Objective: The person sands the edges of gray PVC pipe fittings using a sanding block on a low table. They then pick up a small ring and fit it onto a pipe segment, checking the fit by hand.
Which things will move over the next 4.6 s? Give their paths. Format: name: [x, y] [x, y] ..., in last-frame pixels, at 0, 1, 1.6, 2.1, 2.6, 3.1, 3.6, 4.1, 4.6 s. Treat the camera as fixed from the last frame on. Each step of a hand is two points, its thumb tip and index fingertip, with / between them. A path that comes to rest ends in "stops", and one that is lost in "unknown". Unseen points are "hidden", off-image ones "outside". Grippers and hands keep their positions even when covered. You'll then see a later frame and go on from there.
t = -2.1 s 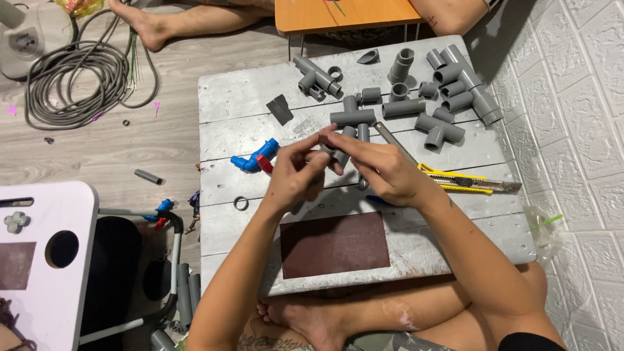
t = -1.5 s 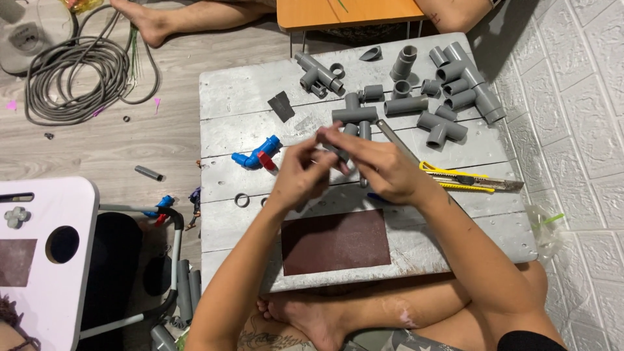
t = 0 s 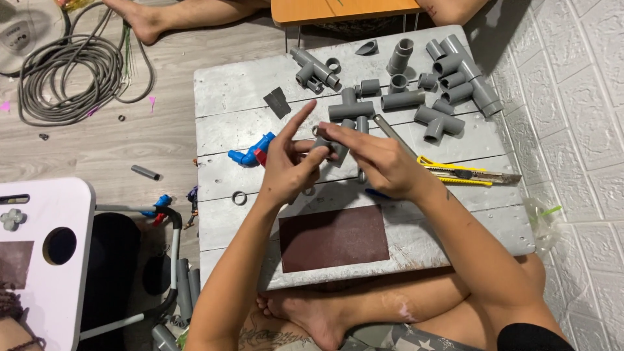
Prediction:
gray PVC pipe with a slanted end: [309, 166] [311, 169] [319, 167] [318, 167] [311, 172] [320, 209] [310, 274] [298, 238] [286, 219]
small folded piece of brown sandpaper: [324, 131] [321, 133] [322, 132] [325, 130] [320, 135] [357, 119] [368, 122] stops
left hand: [325, 149]/[312, 100] [330, 154]/[310, 100] [338, 154]/[315, 97] [336, 154]/[307, 96] [326, 149]/[297, 93] [336, 234]/[347, 162] [324, 308]/[350, 265] [306, 242]/[319, 228] [302, 227]/[300, 211]
right hand: [352, 150]/[325, 130] [350, 154]/[323, 139] [354, 151]/[325, 133] [358, 148]/[330, 132] [347, 155]/[324, 136] [368, 133]/[352, 119] [349, 137]/[359, 132] [338, 241]/[319, 235] [362, 194]/[350, 198]

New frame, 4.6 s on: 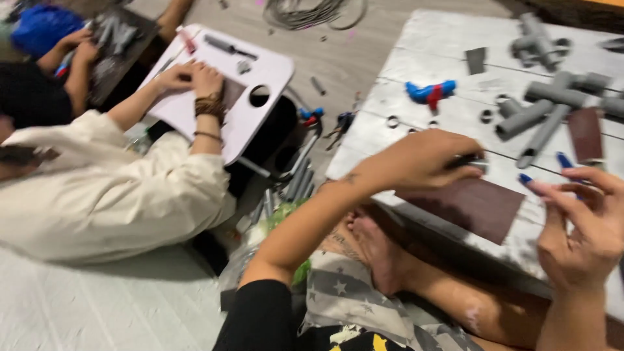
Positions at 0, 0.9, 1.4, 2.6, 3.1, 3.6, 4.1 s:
gray PVC pipe with a slanted end: [466, 161] [529, 213] [522, 208] [511, 205] stops
large rectangular brown sandpaper sheet: [462, 202] [462, 202] [462, 202] [462, 202] [462, 202] [462, 202] [480, 201]
left hand: [480, 174]/[479, 164] [449, 183]/[466, 156] [476, 219]/[465, 175] [391, 172]/[415, 152] [283, 188]/[283, 167] [433, 234]/[434, 150] [475, 225]/[479, 189]
right hand: [554, 188]/[539, 183] [509, 221]/[516, 206] [496, 215]/[504, 200] [434, 231]/[443, 212] [413, 145]/[366, 100] [504, 228]/[484, 140] [489, 228]/[548, 193]

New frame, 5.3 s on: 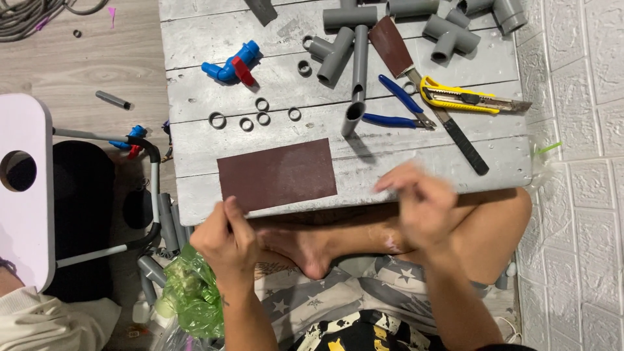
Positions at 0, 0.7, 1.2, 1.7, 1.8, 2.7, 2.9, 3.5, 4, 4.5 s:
gray PVC pipe with a slanted end: [352, 119] [352, 119] [343, 128] [376, 176] [380, 177] [380, 178] [383, 176] [388, 176] [378, 168] [377, 178]
large rectangular brown sandpaper sheet: [277, 175] [266, 180] [273, 180] [333, 173] [341, 173] [349, 176] stops
left hand: [228, 203]/[242, 219] [207, 195]/[188, 168] [293, 195]/[267, 165] [350, 197]/[327, 155] [356, 195]/[335, 152] [360, 198]/[341, 154] stops
right hand: [387, 179]/[374, 177] [399, 152]/[430, 93] [332, 149]/[341, 122] [363, 183]/[360, 168] [368, 184]/[363, 168] [370, 181]/[366, 172] [372, 179]/[368, 170] [373, 180]/[370, 169] [368, 176]/[366, 166] [367, 183]/[364, 170]

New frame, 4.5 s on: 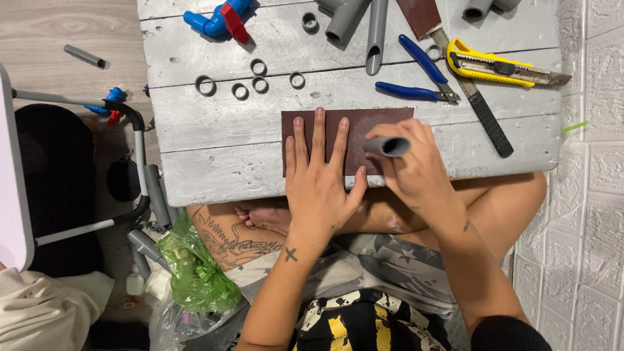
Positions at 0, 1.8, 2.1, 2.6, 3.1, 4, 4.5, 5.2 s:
gray PVC pipe with a slanted end: [386, 146] [383, 148] [387, 163] [392, 168] [387, 153] [396, 149] [377, 147] [446, 146]
right hand: [372, 152]/[369, 138] [371, 153]/[371, 145] [373, 162]/[372, 157] [377, 167]/[377, 163] [374, 159]/[371, 146] [375, 154]/[374, 136] [367, 152]/[365, 136] [380, 168]/[402, 140]

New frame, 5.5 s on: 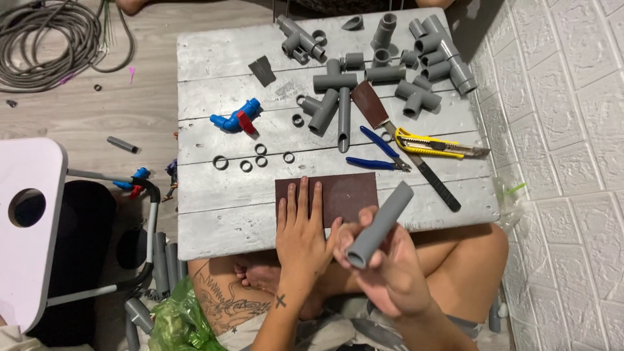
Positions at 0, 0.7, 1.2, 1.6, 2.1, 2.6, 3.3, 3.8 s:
gray PVC pipe with a slanted end: [380, 224] [338, 143] [334, 146] [330, 143] [330, 143] [330, 143] [361, 173] [360, 211]
large rectangular brown sandpaper sheet: [327, 202] [327, 202] [327, 202] [327, 202] [327, 202] [302, 203] [237, 214] [228, 209]
left hand: [340, 218]/[317, 182] [334, 218]/[310, 184] [332, 218]/[309, 185] [227, 219]/[238, 222] [249, 209]/[247, 197] [284, 229]/[288, 216] [261, 229]/[256, 214] [336, 226]/[336, 211]
right hand: [369, 257]/[365, 227] [329, 163]/[334, 148] [333, 167]/[333, 148] [450, 145]/[434, 153] [445, 177]/[435, 171] [370, 176]/[369, 161] [348, 189]/[372, 147] [353, 220]/[355, 201]

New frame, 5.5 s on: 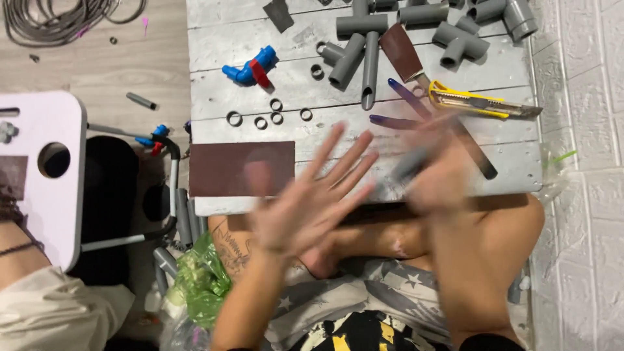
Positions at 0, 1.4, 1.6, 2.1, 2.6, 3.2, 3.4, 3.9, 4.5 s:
gray PVC pipe with a slanted end: [414, 161] [384, 158] [383, 160] [376, 165] stops
small gray PVC ring: [277, 118] [343, 238] [346, 251] [338, 241] [297, 202] [265, 183] [254, 181] [308, 194] [342, 177]
left hand: [244, 171]/[327, 135] [344, 248]/[342, 241] [346, 259]/[344, 253] [343, 251]/[339, 246] [300, 209]/[294, 197] [266, 188]/[263, 181] [258, 184]/[253, 178] [303, 192]/[304, 183] [344, 180]/[344, 183]
right hand: [381, 213]/[423, 140] [364, 171]/[365, 155] [366, 180]/[366, 168] [366, 173]/[360, 157] [366, 167]/[362, 153] [281, 214]/[282, 191] [282, 215]/[283, 192] [351, 173]/[347, 159] [344, 184]/[342, 161]

